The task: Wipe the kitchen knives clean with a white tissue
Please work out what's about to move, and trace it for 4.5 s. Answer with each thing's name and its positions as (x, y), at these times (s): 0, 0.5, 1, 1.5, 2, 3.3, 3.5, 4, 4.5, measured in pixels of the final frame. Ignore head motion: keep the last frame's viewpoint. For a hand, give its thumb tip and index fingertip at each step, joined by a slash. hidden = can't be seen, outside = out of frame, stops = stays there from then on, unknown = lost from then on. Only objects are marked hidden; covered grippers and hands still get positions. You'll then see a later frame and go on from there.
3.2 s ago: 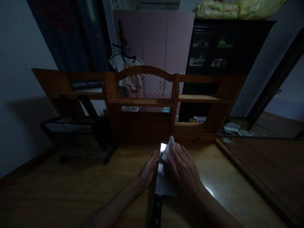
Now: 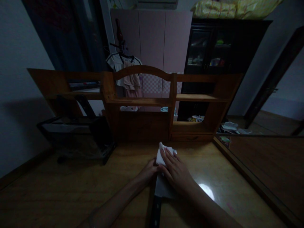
white tissue: (163, 154) (168, 152) (164, 152) (163, 152) (163, 152) (163, 155) (164, 152) (170, 152) (162, 153)
left hand: (165, 169)/(167, 159) (166, 169)/(168, 161) (166, 169)/(168, 161) (168, 175)/(171, 163) (167, 175)/(172, 165) (167, 172)/(168, 165) (165, 169)/(168, 161) stops
right hand: (161, 167)/(160, 151) (166, 163)/(165, 153) (162, 165)/(164, 148) (163, 164)/(161, 148) (163, 163)/(162, 148) (164, 164)/(160, 151) (166, 161)/(163, 149) (170, 159)/(168, 152) (162, 164)/(161, 150)

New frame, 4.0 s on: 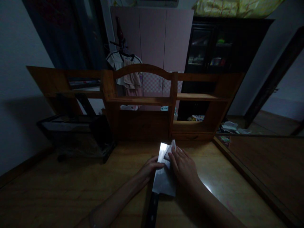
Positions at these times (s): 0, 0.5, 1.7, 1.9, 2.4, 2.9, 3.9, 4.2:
white tissue: (170, 151) (163, 152) (163, 152) (163, 154) (168, 154) (162, 157) (155, 161) (161, 158)
left hand: (165, 166)/(168, 158) (165, 166)/(167, 160) (165, 166)/(167, 160) (162, 164)/(165, 157) (158, 153)/(165, 153) (155, 149)/(167, 153) (155, 149)/(164, 154) (153, 149)/(167, 153)
right hand: (170, 158)/(169, 151) (162, 163)/(161, 149) (162, 165)/(160, 149) (161, 167)/(159, 152) (165, 161)/(167, 151) (160, 170)/(160, 151) (156, 175)/(155, 154) (161, 167)/(160, 153)

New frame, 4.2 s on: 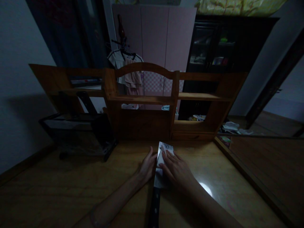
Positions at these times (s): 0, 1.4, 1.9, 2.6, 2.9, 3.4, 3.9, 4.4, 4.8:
white tissue: (161, 158) (170, 154) (158, 159) (168, 159) (175, 157) (153, 165) (162, 160) (173, 157) (156, 162)
left hand: (154, 148)/(168, 152) (155, 148)/(169, 153) (156, 149)/(166, 153) (157, 149)/(168, 153) (156, 149)/(168, 153) (157, 150)/(164, 158) (156, 149)/(168, 154) stops
right hand: (161, 166)/(161, 152) (166, 163)/(165, 159) (161, 168)/(159, 153) (164, 163)/(166, 160) (170, 159)/(174, 164) (156, 174)/(152, 159) (161, 167)/(159, 158) (169, 159)/(173, 161) (158, 172)/(155, 156)

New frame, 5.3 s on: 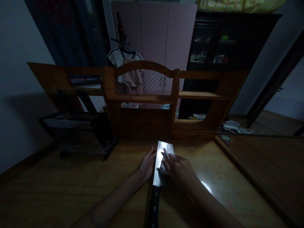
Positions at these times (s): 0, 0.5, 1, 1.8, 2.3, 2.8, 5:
cleaver with black handle: (158, 177) (158, 173) (153, 174) (153, 181) (155, 167) (155, 175) (158, 175)
white tissue: (164, 160) (168, 152) (156, 160) (152, 163) (166, 153) (157, 159) (166, 156)
left hand: (155, 148)/(167, 151) (154, 148)/(162, 147) (149, 146)/(163, 149) (146, 145)/(160, 148) (148, 145)/(161, 146) (152, 146)/(165, 151) (159, 155)/(161, 154)
right hand: (164, 162)/(162, 156) (172, 156)/(170, 147) (160, 174)/(153, 159) (157, 180)/(147, 166) (171, 158)/(165, 150) (161, 169)/(154, 157) unknown

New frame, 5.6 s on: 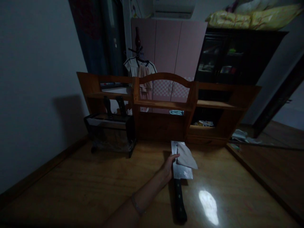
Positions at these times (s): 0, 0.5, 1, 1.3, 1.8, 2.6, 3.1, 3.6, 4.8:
white tissue: (186, 157) (185, 156) (179, 157) (177, 155) (188, 142) (190, 144) (185, 149) (186, 148) (179, 157)
left hand: (180, 155)/(181, 155) (178, 152)/(184, 155) (176, 150)/(182, 152) (174, 149)/(183, 152) (179, 149)/(186, 150) (181, 150)/(189, 152) (180, 149)/(188, 151) (179, 149)/(188, 150) (173, 148)/(183, 152)

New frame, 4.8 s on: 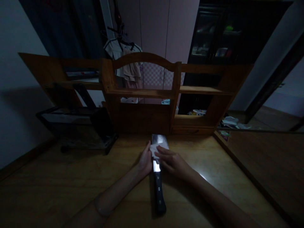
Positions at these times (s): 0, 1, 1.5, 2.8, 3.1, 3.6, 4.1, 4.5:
cleaver with black handle: (158, 166) (158, 163) (153, 163) (152, 155) (149, 144) (152, 143) (148, 144) (149, 145)
white tissue: (157, 151) (166, 142) (156, 150) (165, 140) (147, 160) (146, 162) (150, 178) (164, 146)
left hand: (152, 142)/(163, 145) (153, 143)/(162, 143) (149, 140)/(158, 141) (152, 145)/(152, 139) (150, 142)/(148, 137) (153, 145)/(152, 139) (148, 142)/(146, 136) (149, 142)/(147, 135)
right hand: (162, 162)/(155, 154) (171, 150)/(166, 143) (165, 160)/(155, 155) (176, 150)/(167, 141) (159, 170)/(147, 165) (159, 171)/(145, 165) (163, 182)/(153, 183) (169, 151)/(163, 146)

